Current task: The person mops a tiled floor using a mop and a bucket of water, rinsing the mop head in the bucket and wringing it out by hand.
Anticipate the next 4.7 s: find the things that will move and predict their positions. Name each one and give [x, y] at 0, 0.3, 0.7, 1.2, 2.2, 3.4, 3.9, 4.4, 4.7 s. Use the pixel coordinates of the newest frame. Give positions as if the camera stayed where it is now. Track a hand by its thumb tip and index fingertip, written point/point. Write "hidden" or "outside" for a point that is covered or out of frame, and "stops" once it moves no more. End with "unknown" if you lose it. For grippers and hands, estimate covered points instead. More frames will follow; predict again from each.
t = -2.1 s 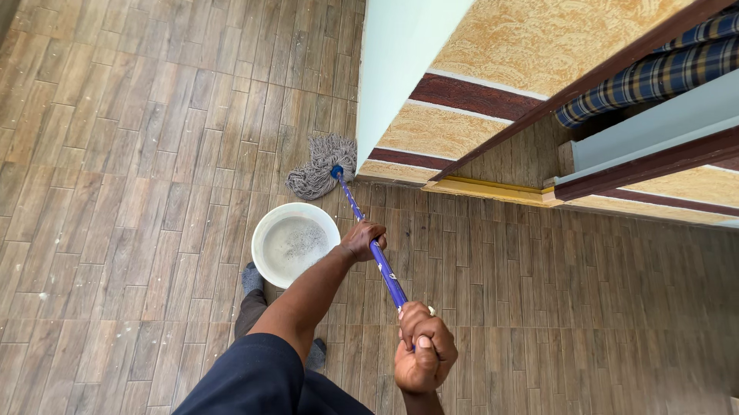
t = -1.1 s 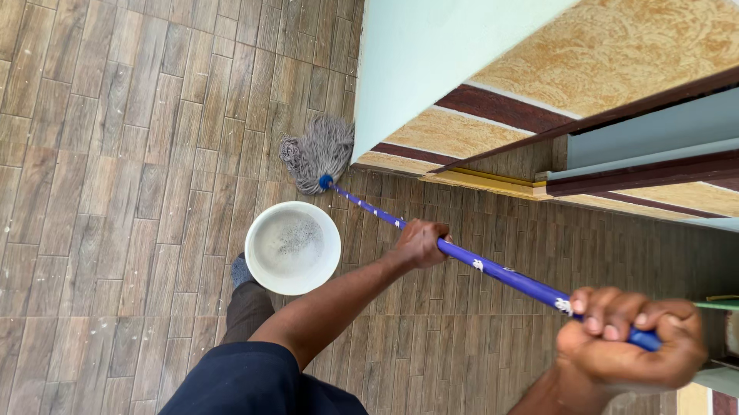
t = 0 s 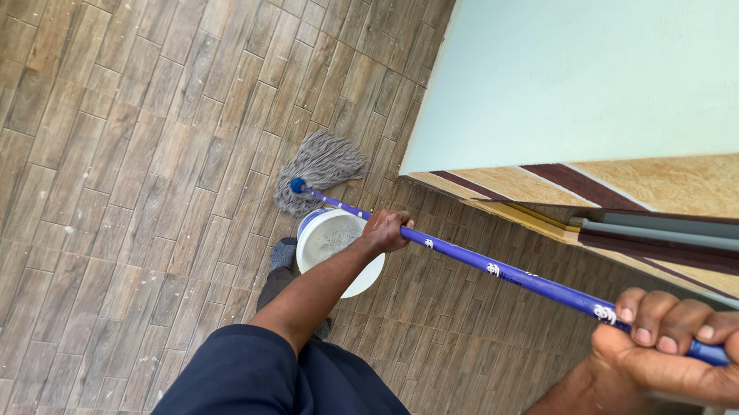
string mop with purple handle: [410, 234] [373, 197] [352, 159] [284, 129] [215, 106] [162, 74] [164, 74] [137, 116] [157, 84]
left hand: [411, 223]/[402, 230] [379, 191]/[372, 194] [363, 156]/[358, 157] [300, 130]/[294, 133] [238, 113]/[237, 118] [187, 79]/[187, 81] [199, 83]/[192, 88] [166, 100]/[163, 118] [195, 78]/[181, 85]
right hand: [737, 341]/[687, 346] [638, 272]/[606, 290] [574, 245]/[545, 253] [471, 146]/[456, 170] [349, 90]/[347, 106] [279, 81]/[282, 92] [284, 15]/[283, 31] [238, 62]/[239, 69] [247, 113]/[248, 118]

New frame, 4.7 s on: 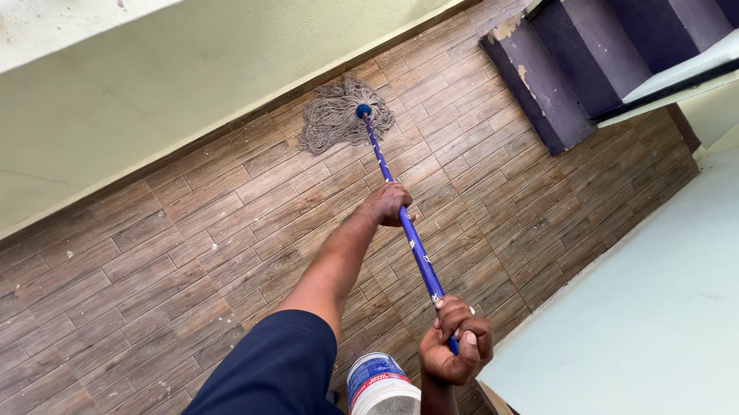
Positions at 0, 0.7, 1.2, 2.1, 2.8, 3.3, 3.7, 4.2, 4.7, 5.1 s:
string mop with purple handle: [405, 220] [341, 236] [251, 256] [459, 192] [475, 193] [364, 232] [222, 277] [155, 310] [394, 238] [451, 192]
left hand: [417, 216]/[403, 211] [341, 235]/[332, 234] [265, 238]/[257, 243] [452, 190]/[452, 186] [463, 198]/[459, 190] [366, 226]/[361, 223] [243, 257]/[244, 254] [182, 268]/[182, 279] [393, 212]/[387, 221] [448, 190]/[446, 189]
right hand: [475, 335]/[469, 334] [473, 305]/[466, 309] [392, 304]/[388, 311] [525, 319]/[517, 318] [596, 316]/[582, 309] [541, 326]/[527, 324] [390, 334]/[380, 335] [308, 340]/[308, 346] [572, 375]/[561, 375] [496, 310]/[488, 308]

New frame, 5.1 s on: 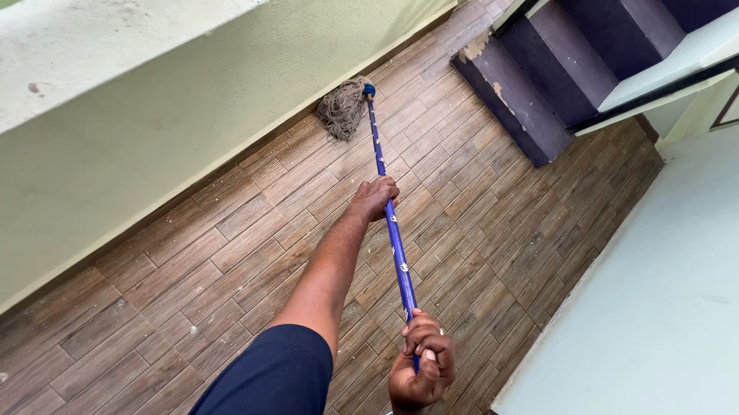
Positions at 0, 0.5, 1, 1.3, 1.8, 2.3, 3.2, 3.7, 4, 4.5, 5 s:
string mop with purple handle: [390, 212] [381, 222] [319, 249] [280, 248] [403, 270] [408, 314] [308, 324] outside outside [355, 335] [246, 284]
left hand: [396, 203]/[393, 202] [386, 211]/[380, 209] [331, 238]/[326, 237] [301, 225]/[294, 233] [411, 252]/[404, 254] [402, 302]/[401, 297] [332, 291]/[325, 294] [443, 391]/[441, 384] outside [358, 314]/[358, 310] [268, 266]/[264, 264]
right hand: [429, 353]/[423, 350] [514, 372]/[502, 369] [471, 356]/[460, 356] [368, 359]/[361, 361] outside outside outside outside outside outside outside

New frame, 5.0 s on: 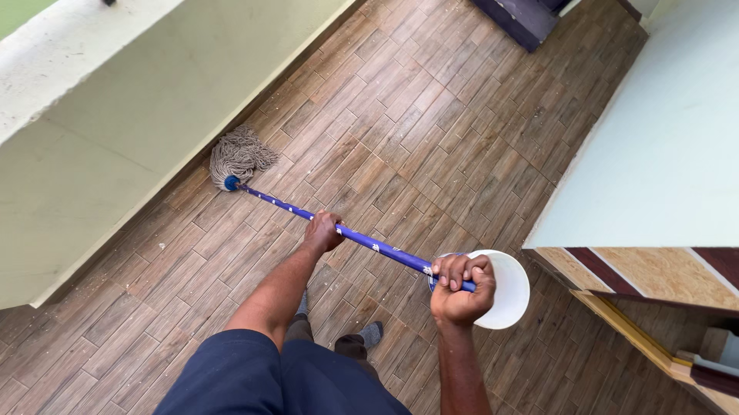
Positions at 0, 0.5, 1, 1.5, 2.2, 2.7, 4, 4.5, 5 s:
string mop with purple handle: [344, 232] [479, 282] [526, 312] [484, 281] [286, 250] [389, 262] [423, 297] [285, 250] [341, 264]
left hand: [343, 230]/[339, 231] [467, 270]/[463, 270] [511, 303]/[509, 294] [473, 279]/[471, 272] [297, 244]/[292, 246] [388, 252]/[380, 253] [416, 290]/[416, 284] [296, 246]/[293, 244] [349, 246]/[341, 252]
right hand: [478, 269]/[471, 276] outside outside [645, 398]/[629, 397] [385, 292]/[384, 298] [521, 355]/[514, 358] outside [384, 281]/[380, 288] [466, 330]/[458, 336]

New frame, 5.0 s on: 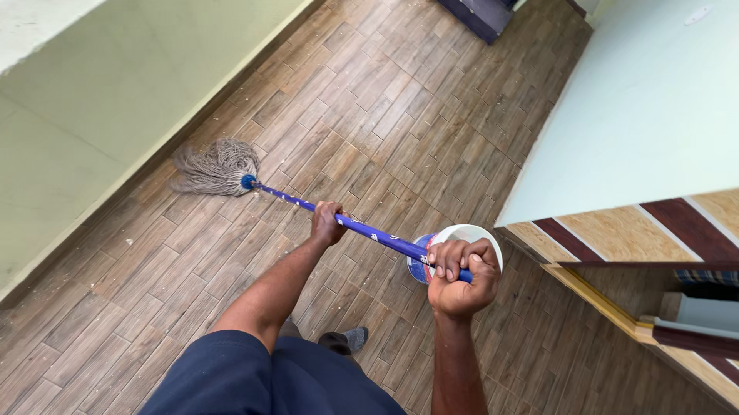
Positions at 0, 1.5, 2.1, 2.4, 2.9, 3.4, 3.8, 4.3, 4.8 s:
string mop with purple handle: [344, 221] [539, 270] [519, 265] [548, 225] [559, 140] [556, 144] [585, 178] [530, 224] [486, 238]
left hand: [345, 213]/[337, 219] [519, 261]/[505, 263] [508, 270]/[508, 254] [486, 242]/[488, 219] [557, 154]/[553, 146] [574, 112]/[572, 117] [525, 230]/[526, 219] [460, 288]/[452, 271] [442, 305]/[440, 302]
right hand: [474, 257]/[467, 264] [663, 341]/[655, 349] [520, 268]/[528, 261] [565, 226]/[572, 218] [517, 201]/[521, 180] [535, 155]/[536, 156] [642, 151]/[631, 152] [516, 226]/[516, 232] [467, 251]/[469, 252]

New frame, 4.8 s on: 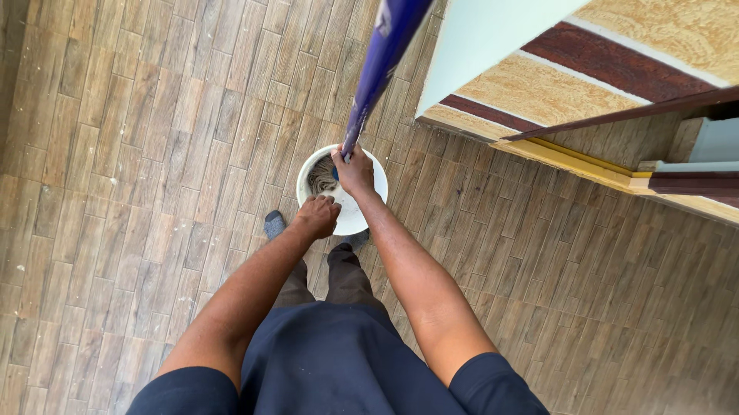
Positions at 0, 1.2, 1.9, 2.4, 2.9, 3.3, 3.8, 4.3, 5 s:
string mop with purple handle: [356, 124] [320, 278] [336, 258] [339, 274] [342, 280] [342, 274] [349, 269] stops
left hand: [331, 218]/[332, 213] [335, 239]/[340, 252] [344, 221]/[347, 223] [341, 255]/[345, 254] [349, 238]/[356, 250] [346, 237]/[345, 229] [342, 222]/[346, 225] [339, 215]/[334, 215] [341, 222]/[344, 224]
right hand: [334, 151]/[342, 149] [359, 238]/[360, 239] [365, 210]/[363, 212] [357, 201]/[378, 212] [360, 221]/[372, 216] [349, 227]/[374, 216] [363, 223]/[364, 229] [360, 217]/[372, 219] [361, 217]/[361, 219]

